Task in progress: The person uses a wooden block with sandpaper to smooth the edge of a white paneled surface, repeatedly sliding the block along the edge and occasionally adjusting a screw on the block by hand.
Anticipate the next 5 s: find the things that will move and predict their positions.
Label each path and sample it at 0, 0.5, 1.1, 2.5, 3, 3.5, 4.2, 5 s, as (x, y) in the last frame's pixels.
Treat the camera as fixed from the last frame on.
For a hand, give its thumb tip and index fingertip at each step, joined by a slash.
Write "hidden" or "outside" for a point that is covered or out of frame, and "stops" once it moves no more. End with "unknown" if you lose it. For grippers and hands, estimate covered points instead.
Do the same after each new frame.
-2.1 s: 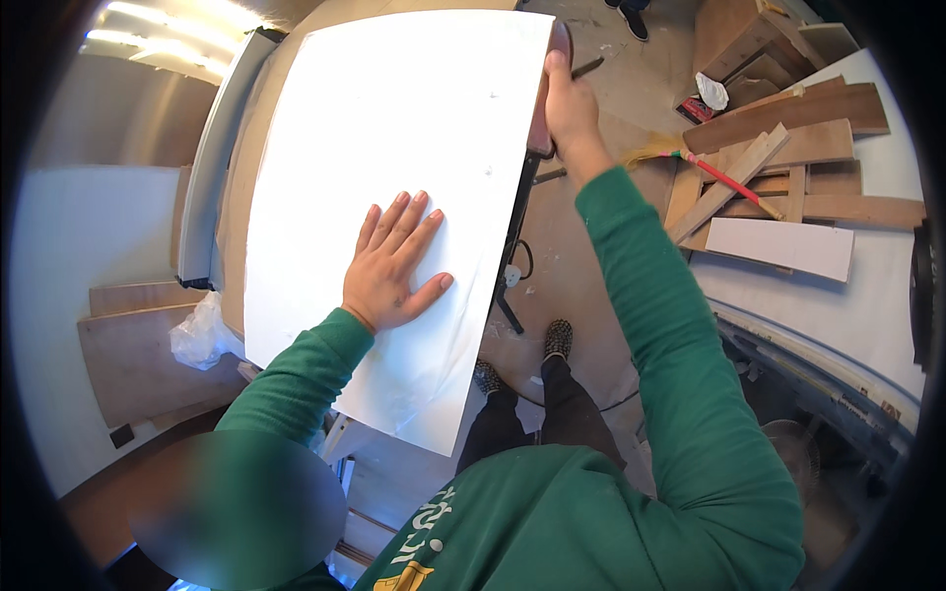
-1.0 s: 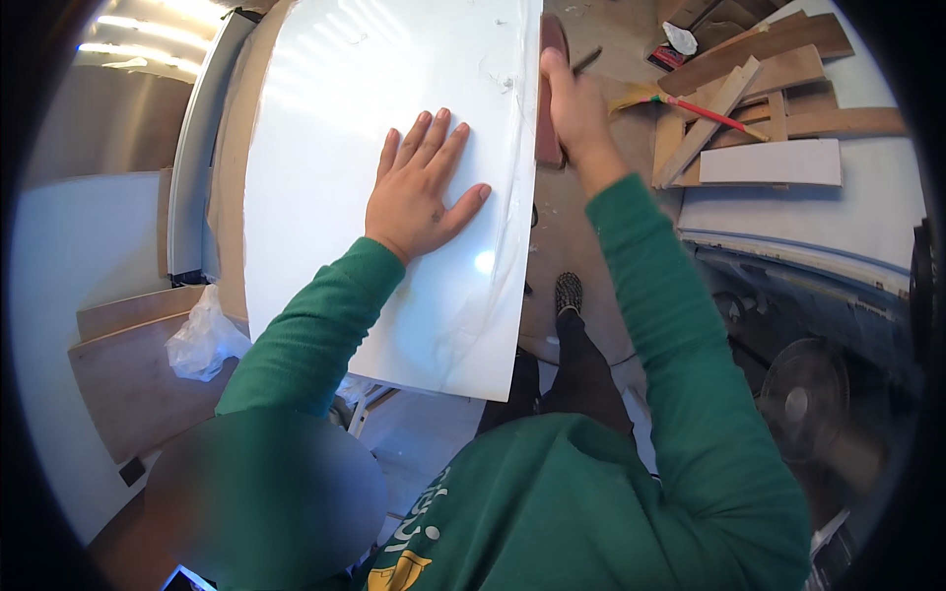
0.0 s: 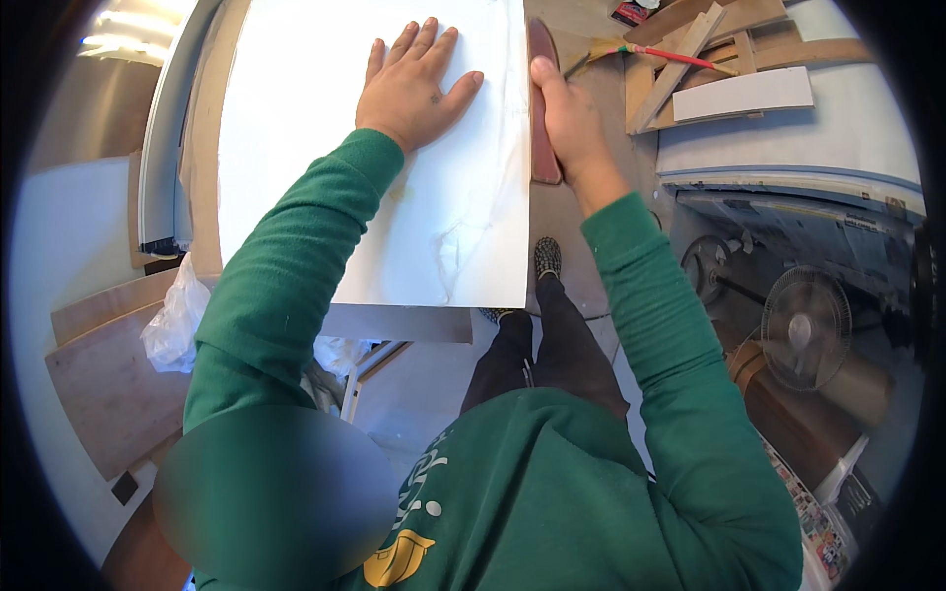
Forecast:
wooden hand plane (smoothing block): (542, 103) (533, 282) (535, 206) (533, 262) (537, 155) (538, 115) (533, 230) (536, 255)
right hand: (538, 63)/(527, 97) (532, 246)/(530, 254) (533, 172)/(525, 190) (531, 239)/(524, 246) (530, 122)/(527, 137) (543, 71)/(521, 85) (532, 201)/(525, 212) (538, 229)/(521, 244)

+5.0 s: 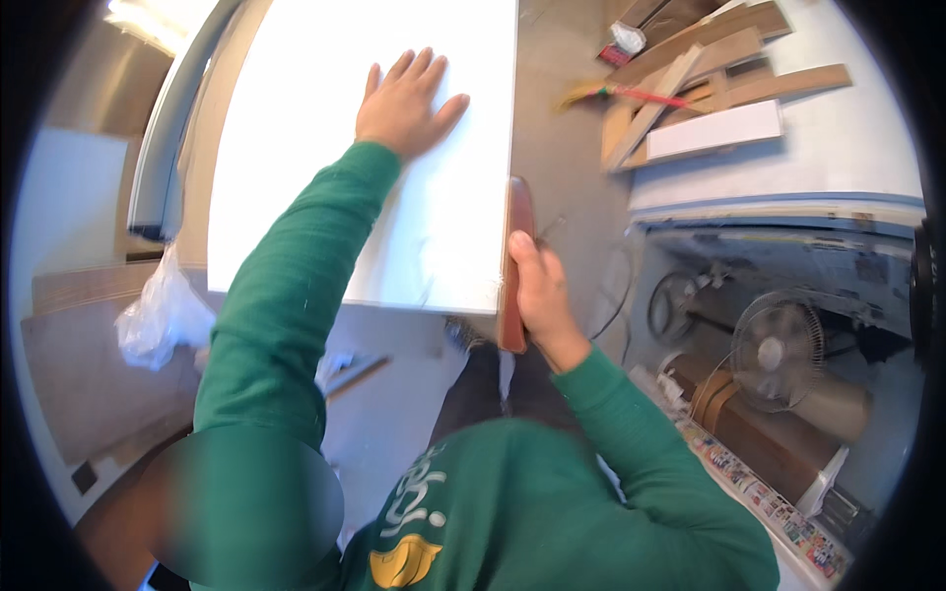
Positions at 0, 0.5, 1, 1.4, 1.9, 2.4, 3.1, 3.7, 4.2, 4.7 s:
wooden hand plane (smoothing block): (514, 266) (507, 211) (512, 139) (526, 160) (549, 317) (640, 276) (743, 288) (779, 189) (813, 140) (802, 124)
left hand: (459, 98)/(436, 54) (455, 95)/(431, 53) (451, 96)/(425, 50) (470, 91)/(446, 48) (458, 92)/(434, 49) (510, 310)/(491, 225) (706, 345)/(741, 334) (757, 243)/(762, 203) (786, 235)/(757, 101) (726, 153)/(738, 117)
right hand: (517, 239)/(500, 256) (503, 188)/(511, 205) (509, 112)/(495, 141) (526, 122)/(518, 147) (565, 293)/(537, 302) (687, 249)/(615, 261) (797, 275)/(734, 243) (815, 176)/(771, 148) (839, 134)/(793, 119) (828, 102)/(784, 97)

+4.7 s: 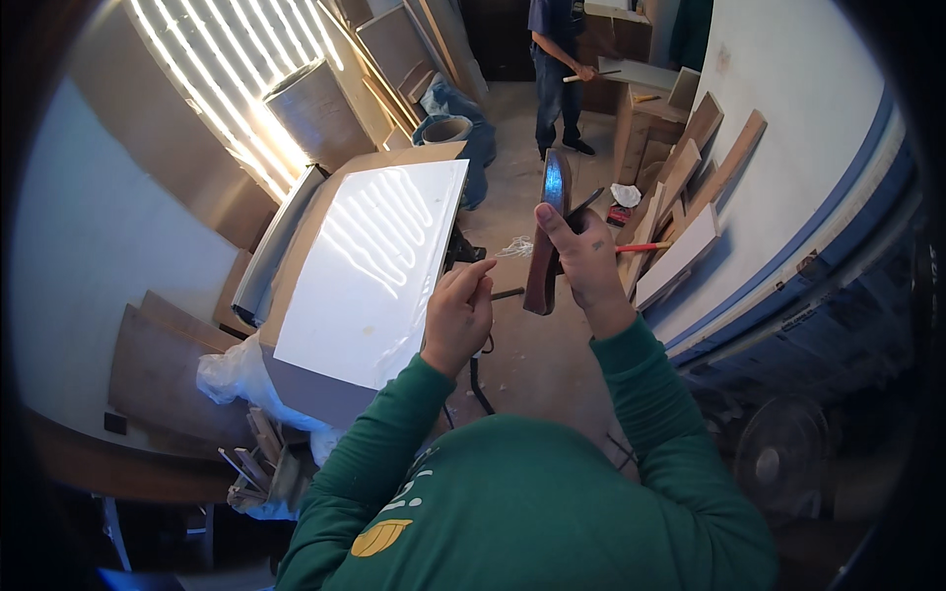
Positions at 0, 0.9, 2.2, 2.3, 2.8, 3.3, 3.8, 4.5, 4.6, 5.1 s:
wooden hand plane (smoothing block): (548, 233) (495, 241) (509, 247) (490, 251) (488, 257) (477, 250) (480, 256) (492, 262) stops
left hand: (489, 282)/(491, 257) (473, 269)/(521, 273) (487, 281)/(513, 297) (471, 277)/(501, 288) (472, 289)/(492, 307) (462, 291)/(486, 284) (457, 300)/(482, 304) (469, 304)/(486, 310) stops
right hand: (542, 205)/(546, 221) (533, 254)/(536, 230) (526, 275)/(522, 264) (540, 266)/(538, 264) (505, 297)/(506, 258) (489, 310)/(484, 267) (491, 296)/(490, 283) (519, 289)/(526, 288) (516, 286)/(524, 287) (498, 290)/(499, 298)

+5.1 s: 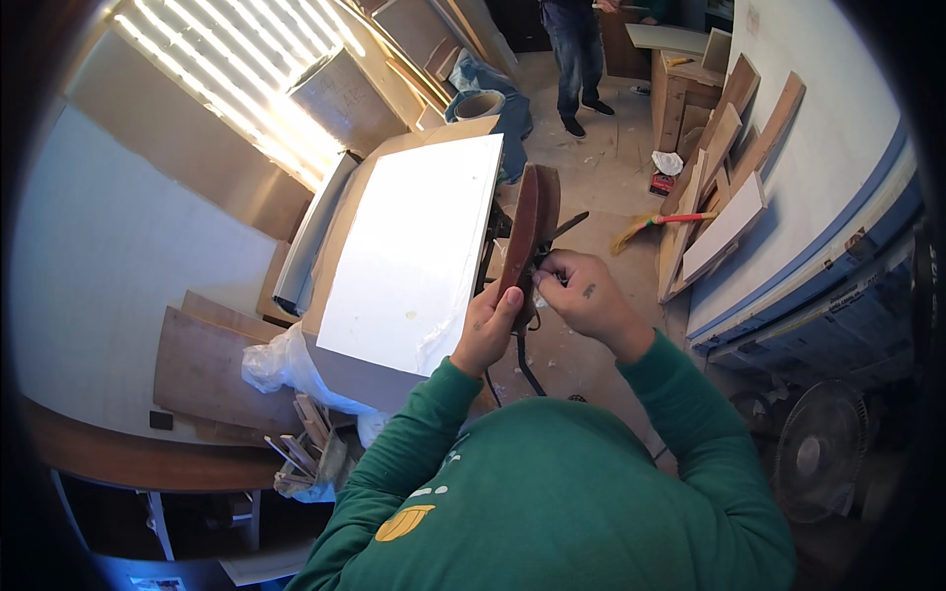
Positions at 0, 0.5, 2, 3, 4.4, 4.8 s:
wooden hand plane (smoothing block): (529, 244) (540, 249) (525, 224) (532, 209) (496, 211) (503, 211)
left hand: (515, 286)/(530, 294) (523, 283)/(533, 303) (512, 267)/(528, 284) (524, 269)/(477, 232) (454, 271)/(501, 259) (457, 274)/(522, 264)
right hand: (539, 273)/(540, 281) (554, 277)/(560, 284) (535, 262)/(535, 251) (552, 267)/(553, 259) (554, 271)/(548, 254) (534, 281)/(522, 264)

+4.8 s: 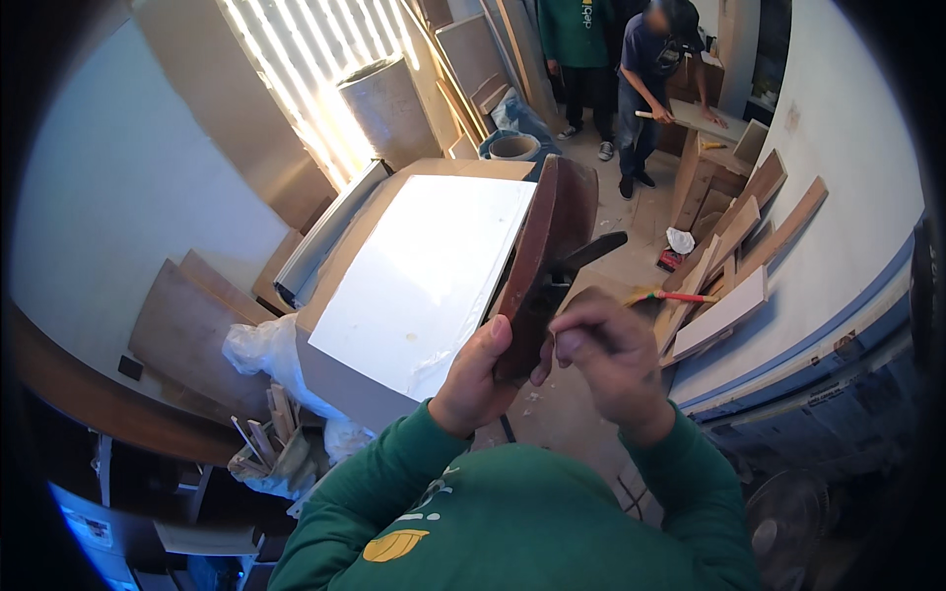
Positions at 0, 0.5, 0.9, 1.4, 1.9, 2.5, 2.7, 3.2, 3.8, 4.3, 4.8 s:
wooden hand plane (smoothing block): (547, 263) (597, 327) (621, 386) (601, 393) (575, 359) (560, 210) (560, 191) (549, 203) (562, 172) (551, 199) (541, 216)
left hand: (492, 311)/(551, 314) (549, 369)/(539, 330) (463, 360)/(457, 335) (463, 365)/(450, 339) (458, 317)/(454, 325) (508, 226)/(505, 222) stops
right hand: (563, 334)/(556, 315) (590, 330)/(572, 326) (612, 385)/(607, 393) (601, 387)/(589, 402) (582, 348)/(565, 361) (561, 195)/(558, 207) (553, 175)/(559, 191) (544, 185)/(545, 199) (555, 168)/(556, 178) (547, 179)/(544, 190) (539, 194)/(537, 205)

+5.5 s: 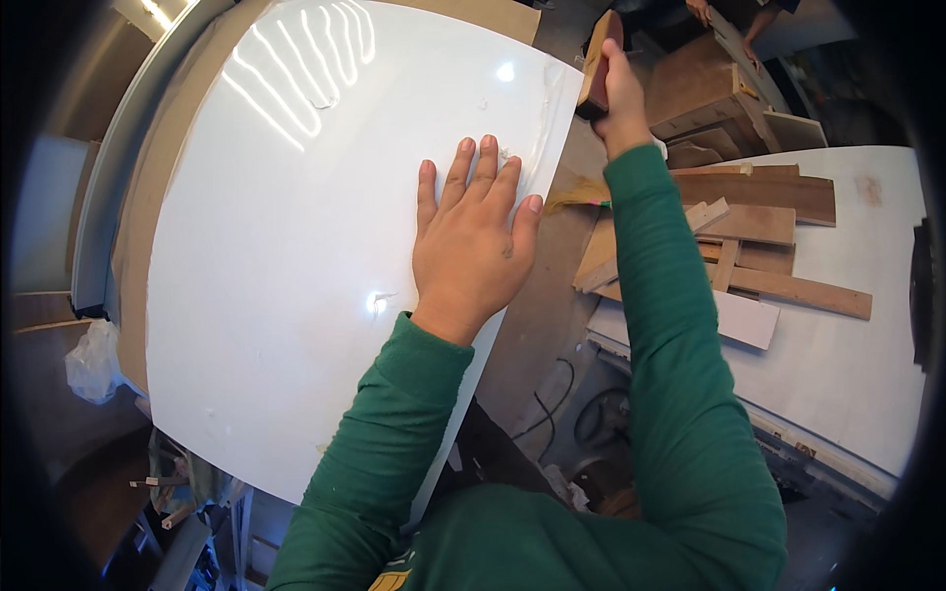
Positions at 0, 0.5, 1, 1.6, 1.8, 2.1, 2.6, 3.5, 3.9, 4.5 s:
wooden hand plane (smoothing block): (597, 66) (560, 130) (555, 124) (595, 74) (566, 119) (599, 74) (586, 87) (569, 131) (585, 65) (576, 110)
left hand: (526, 201)/(507, 160) (513, 202)/(493, 163) (508, 202)/(486, 164) unknown
right hand: (603, 47)/(578, 54) (581, 98)/(550, 101) (575, 90)/(546, 97) (604, 53)/(580, 62) (580, 100)/(549, 102) (602, 51)/(579, 58) (601, 64)/(567, 74) (586, 104)/(552, 110) (597, 33)/(571, 39) (593, 71)/(564, 76)

